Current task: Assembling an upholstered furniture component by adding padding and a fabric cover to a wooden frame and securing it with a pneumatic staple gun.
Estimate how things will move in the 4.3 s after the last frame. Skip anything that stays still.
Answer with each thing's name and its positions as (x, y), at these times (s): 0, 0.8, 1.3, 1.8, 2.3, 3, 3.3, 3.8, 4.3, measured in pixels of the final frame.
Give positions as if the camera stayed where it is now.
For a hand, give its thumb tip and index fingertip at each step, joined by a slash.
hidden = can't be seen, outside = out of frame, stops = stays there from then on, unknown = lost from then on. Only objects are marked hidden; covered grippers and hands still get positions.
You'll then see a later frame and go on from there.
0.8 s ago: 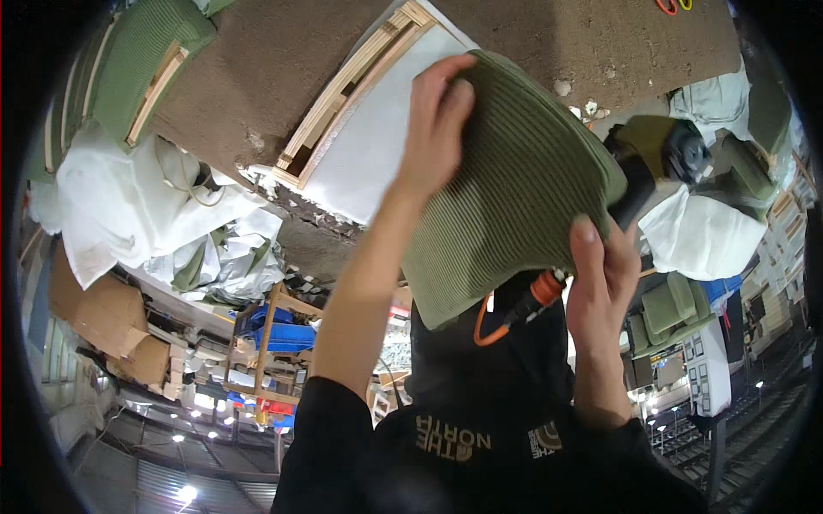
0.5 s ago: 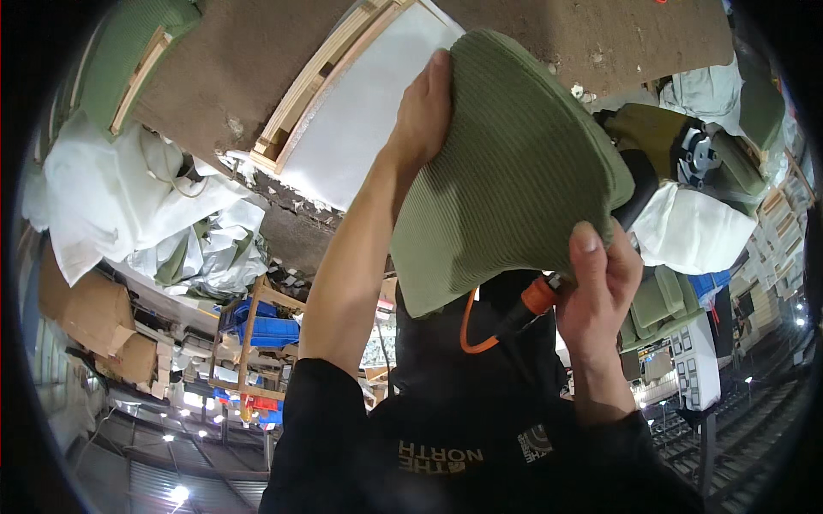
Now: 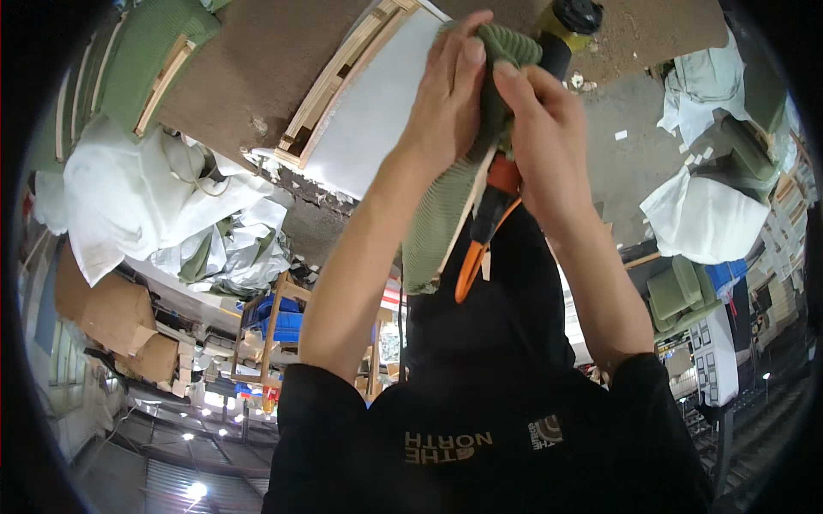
green corduroy upholstered panel: (460, 161) (475, 166) (470, 159) (454, 141) (469, 145) (478, 145) (491, 145) (482, 175) (385, 160)
yellow and black pneumatic staple gun: (561, 39) (645, 137) (603, 133) (577, 194) (551, 240) (621, 85) (578, 5) (559, 4) (559, 4)
left hand: (493, 44)/(495, 16) (532, 68)/(505, 27) (535, 92)/(507, 28) (522, 155)/(492, 86) (494, 199)/(472, 138) (430, 240)/(413, 209) (426, 220)/(414, 197) (358, 207)/(402, 189) (296, 219)/(304, 202)
right hand: (507, 71)/(506, 113) (608, 156)/(611, 146) (583, 171)/(589, 151) (561, 228)/(573, 210) (543, 261)/(555, 236) (611, 88)/(617, 89) (585, 2)/outside (563, 72)/(541, 26) (493, 64)/(502, 52)

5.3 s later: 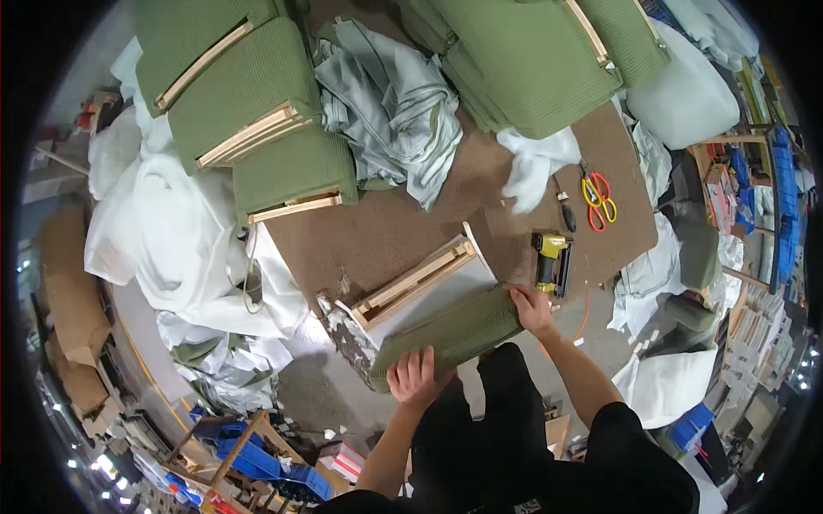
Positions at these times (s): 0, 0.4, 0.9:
left hand: (449, 365)/(428, 349) (449, 368)/(428, 344) (429, 360)/(426, 341)

